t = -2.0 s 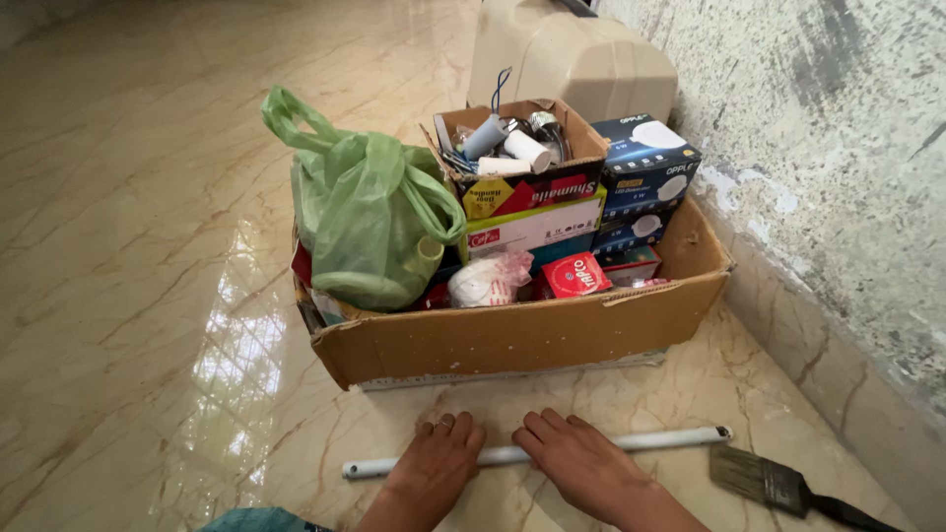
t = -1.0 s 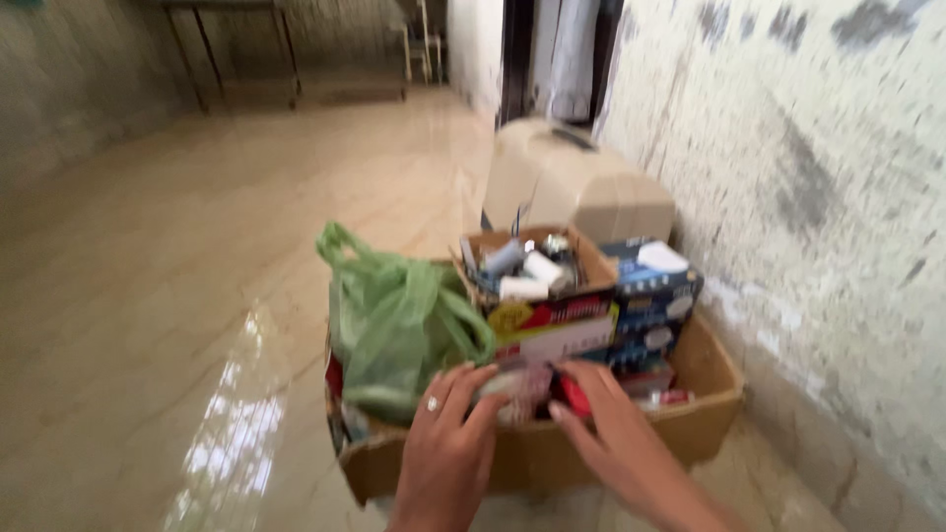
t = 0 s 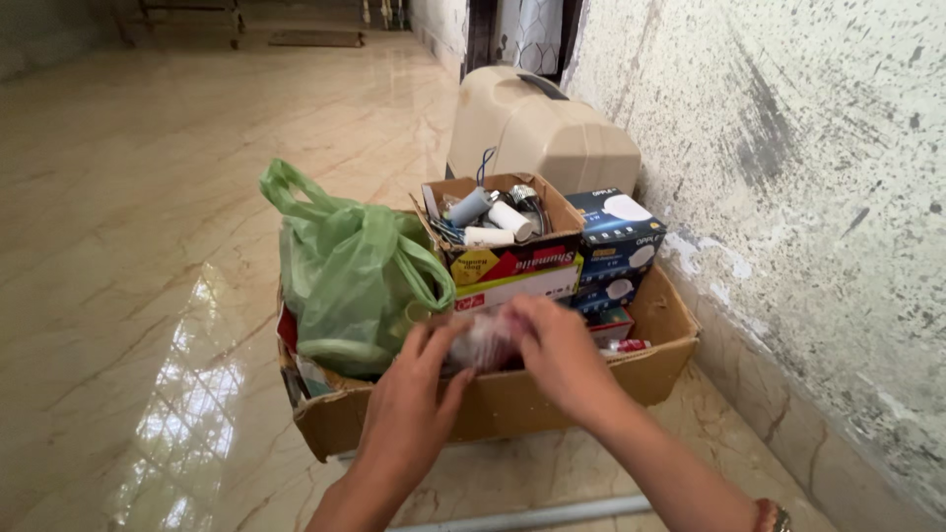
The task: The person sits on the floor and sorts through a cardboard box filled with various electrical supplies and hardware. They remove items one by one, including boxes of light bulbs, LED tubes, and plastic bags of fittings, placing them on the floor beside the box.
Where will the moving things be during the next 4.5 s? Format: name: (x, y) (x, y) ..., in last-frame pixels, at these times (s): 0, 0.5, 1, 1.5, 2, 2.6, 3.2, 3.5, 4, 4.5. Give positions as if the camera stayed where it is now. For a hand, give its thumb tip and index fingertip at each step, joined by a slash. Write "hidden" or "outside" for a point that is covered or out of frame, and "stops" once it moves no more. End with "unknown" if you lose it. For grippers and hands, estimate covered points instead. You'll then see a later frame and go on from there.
white round fitting in plastic wrap: (482, 340) (528, 362) (525, 466) (517, 473) (510, 480) stops
red and yellow Tapco box: (553, 336) (553, 336) (553, 336) (553, 336) (553, 336) (543, 331) (565, 316) (585, 330) (557, 391) (544, 411)
left hand: (466, 376)/(465, 324) (511, 405)/(508, 377) (505, 501)/(509, 481) (520, 493)/(528, 463) (458, 342)/(458, 327) (466, 357)/(469, 344) (468, 359)/(469, 347) (473, 354)/(471, 353) (475, 356)/(499, 369) (486, 384)/(486, 378)
right hand: (507, 327)/(508, 315) (561, 390)/(563, 372) (550, 511)/(545, 484) (537, 479)/(532, 455) (565, 324)/(582, 313) (529, 365)/(578, 320) (548, 328)/(596, 274) (602, 340)/(636, 278) (568, 433)/(603, 330) (549, 466)/(588, 327)

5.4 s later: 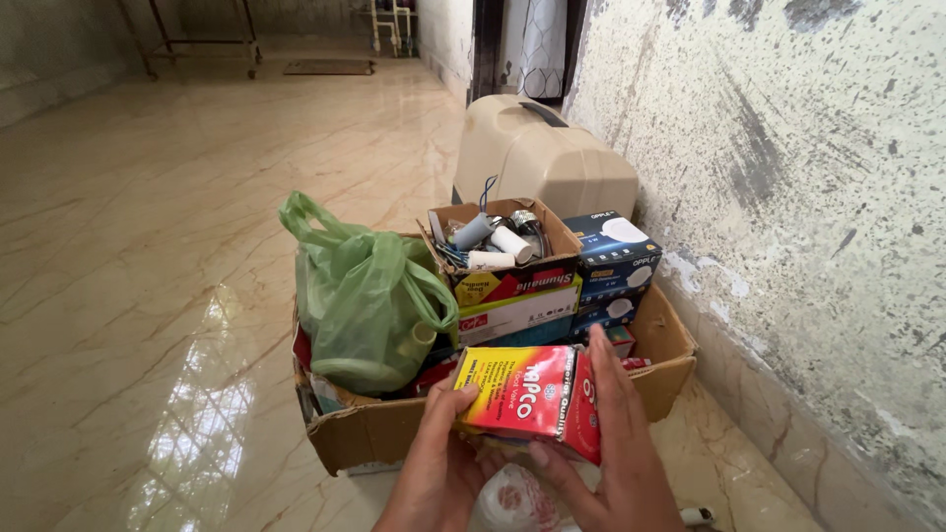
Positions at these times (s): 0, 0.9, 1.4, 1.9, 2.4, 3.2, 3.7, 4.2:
red and yellow Tapco box: (529, 396) (591, 453) (598, 461) (586, 450) stops
green plastic bag of fittings: (367, 307) (367, 307) (367, 307) (367, 307) (367, 307) (358, 283) (344, 268) (341, 270)
left hand: (463, 385)/(478, 371) (530, 442)/(541, 446) (564, 471)/(557, 455) (459, 376)/(465, 364) (299, 340)/(274, 332) (357, 330)/(302, 308) (360, 341)/(297, 321) (357, 324)/(319, 331)
right hand: (537, 443)/(600, 342) (597, 482)/(597, 391) (599, 482)/(603, 408) (579, 417)/(591, 398) (398, 338)/(423, 257) (355, 247)/(368, 221) (347, 198)/(345, 177) (315, 180)/(292, 161)

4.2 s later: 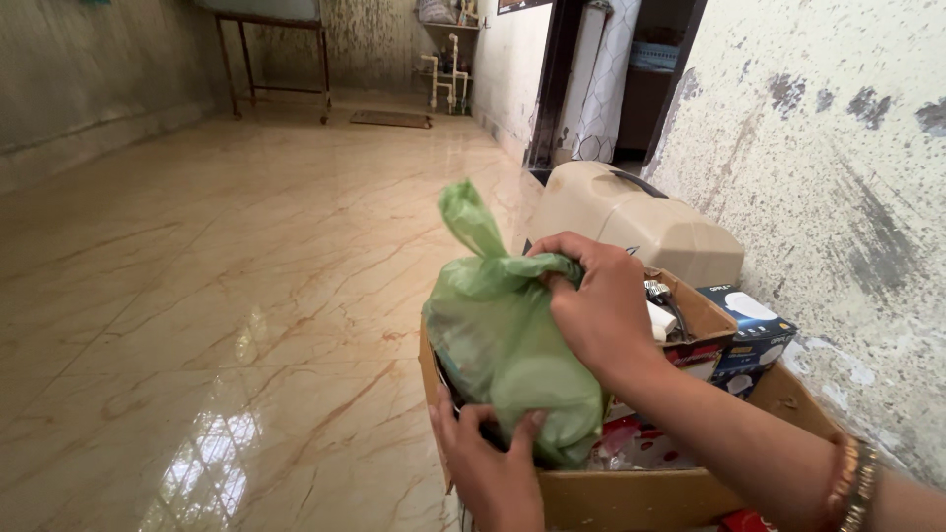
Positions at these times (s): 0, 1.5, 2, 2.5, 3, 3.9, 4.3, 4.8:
green plastic bag of fittings: (513, 352) outside outside (348, 521) stops
small open cardboard box of hardware: (677, 322) (677, 322) (677, 322) (677, 322) (677, 322) (660, 393) (712, 445) outside
left hand: (537, 415)/(496, 419) outside outside (600, 523)/(486, 477) (694, 412)/(627, 320) (672, 471)/(658, 463) (712, 529)/(691, 516) outside
right hand: (555, 274)/(533, 253) outside outside (612, 511)/(589, 488) (783, 461)/(752, 440) (846, 438)/(765, 434) (834, 458)/(783, 448) outside

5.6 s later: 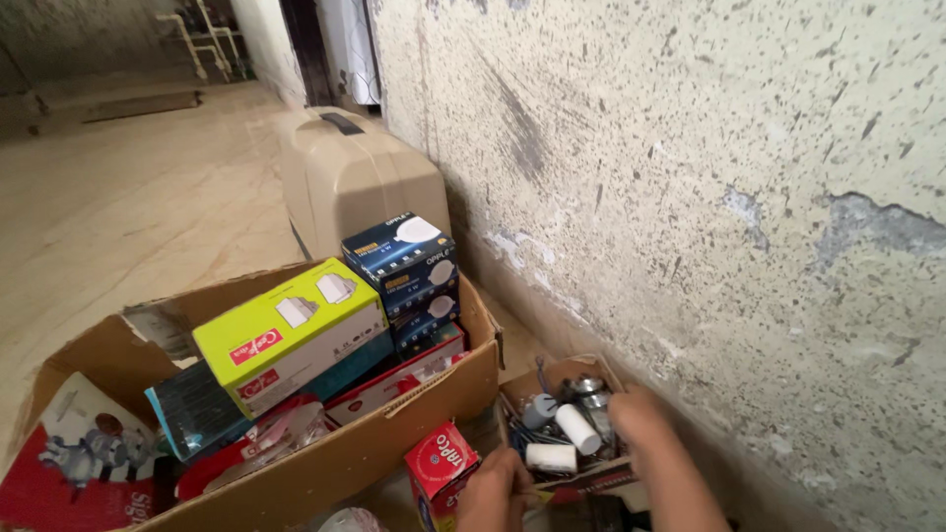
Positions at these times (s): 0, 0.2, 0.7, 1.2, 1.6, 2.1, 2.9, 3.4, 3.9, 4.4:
small open cardboard box of hardware: (569, 424) (564, 430) (558, 455) (530, 435) stops
lime green and white box: (288, 332) (288, 332) (288, 332) (288, 332) (288, 332) (297, 328) (295, 361) (267, 367) (341, 371) (491, 345)
left hand: (519, 503)/(516, 483) (524, 499)/(515, 481) (540, 500)/(525, 462) (300, 383)/(260, 340) (271, 407)/(229, 340) (263, 411)/(236, 327) (234, 448)/(228, 368) (217, 458)/(179, 389) (228, 464)/(218, 414) (369, 468)/(328, 381)
right hand: (614, 404)/(601, 391) (608, 404)/(598, 395) (589, 405)/(588, 410) (395, 395)/(402, 356) (332, 422)/(342, 378) (337, 441)/(341, 408) (332, 432)/(354, 359) (324, 380)/(378, 333) (401, 324)/(391, 323) (530, 321)/(525, 327)

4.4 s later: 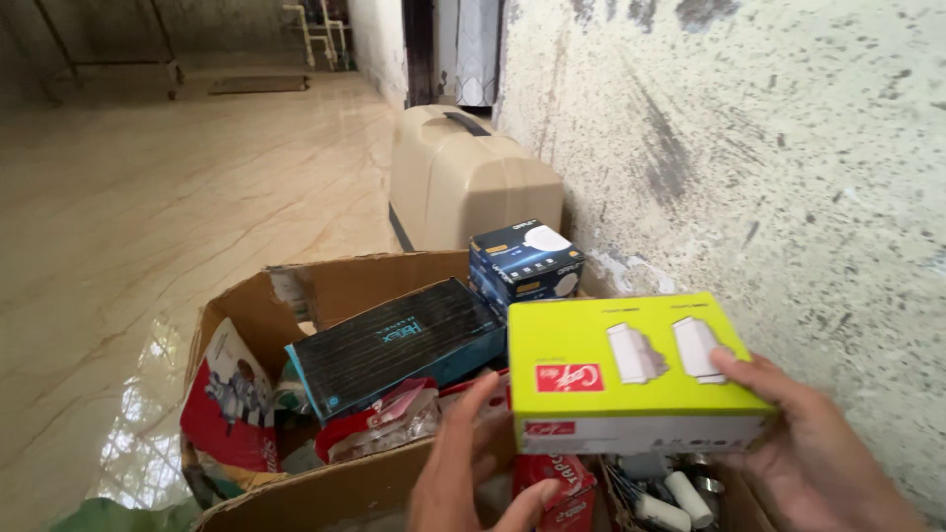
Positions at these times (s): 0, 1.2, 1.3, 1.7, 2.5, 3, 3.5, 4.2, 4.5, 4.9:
lime green and white box: (639, 372) (715, 467) (715, 467) (709, 474) (634, 429) stops
black and blue Hainex box: (396, 347) (396, 347) (396, 347) (396, 347) (396, 347) (396, 342) (397, 346) (383, 338) (382, 338) (365, 338)
left hand: (549, 481)/(498, 379) (659, 496)/(633, 466) (664, 501)/(633, 467) (655, 497)/(640, 468) (297, 371)/(300, 361) (296, 387)/(294, 379) (314, 391)/(326, 393) (304, 368)/(319, 389) (316, 370)/(317, 403) (290, 371)/(310, 384)
right hand: (723, 358)/(696, 361) (773, 408)/(752, 424) (769, 408)/(751, 421) (754, 419)/(745, 416) (481, 372)/(483, 341) (464, 336)/(494, 316) (456, 355)/(493, 319) (452, 361)/(464, 331) (440, 382)/(447, 347) (425, 372)/(444, 350)

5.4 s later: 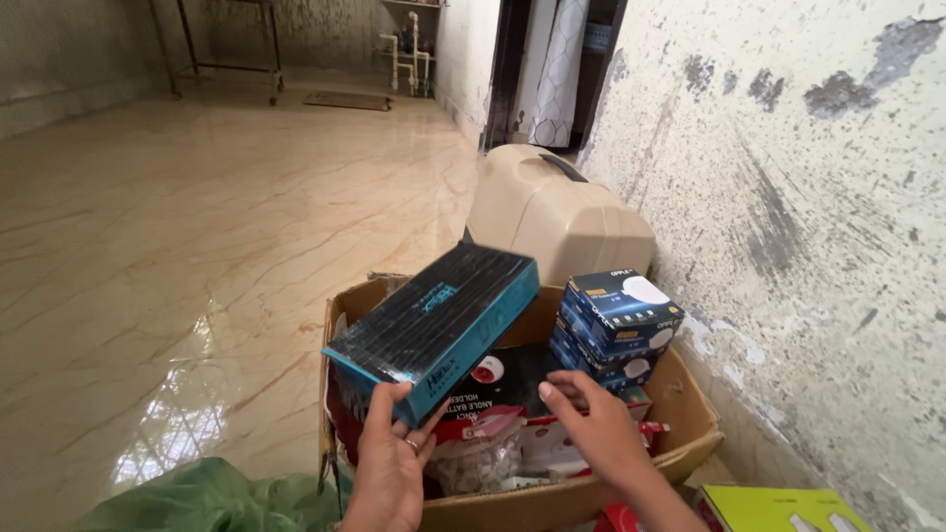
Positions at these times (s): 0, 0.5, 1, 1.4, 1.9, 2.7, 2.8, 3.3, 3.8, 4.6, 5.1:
black and blue Hainex box: (438, 325) (604, 317) (799, 497) outside outside outside outside outside outside outside outside
left hand: (397, 385)/(410, 385) (489, 413)/(485, 385) (766, 485)/(743, 479) outside outside outside outside outside outside outside outside
right hand: (546, 389)/(551, 381) (902, 342)/(771, 311) outside outside outside outside outside outside outside outside outside

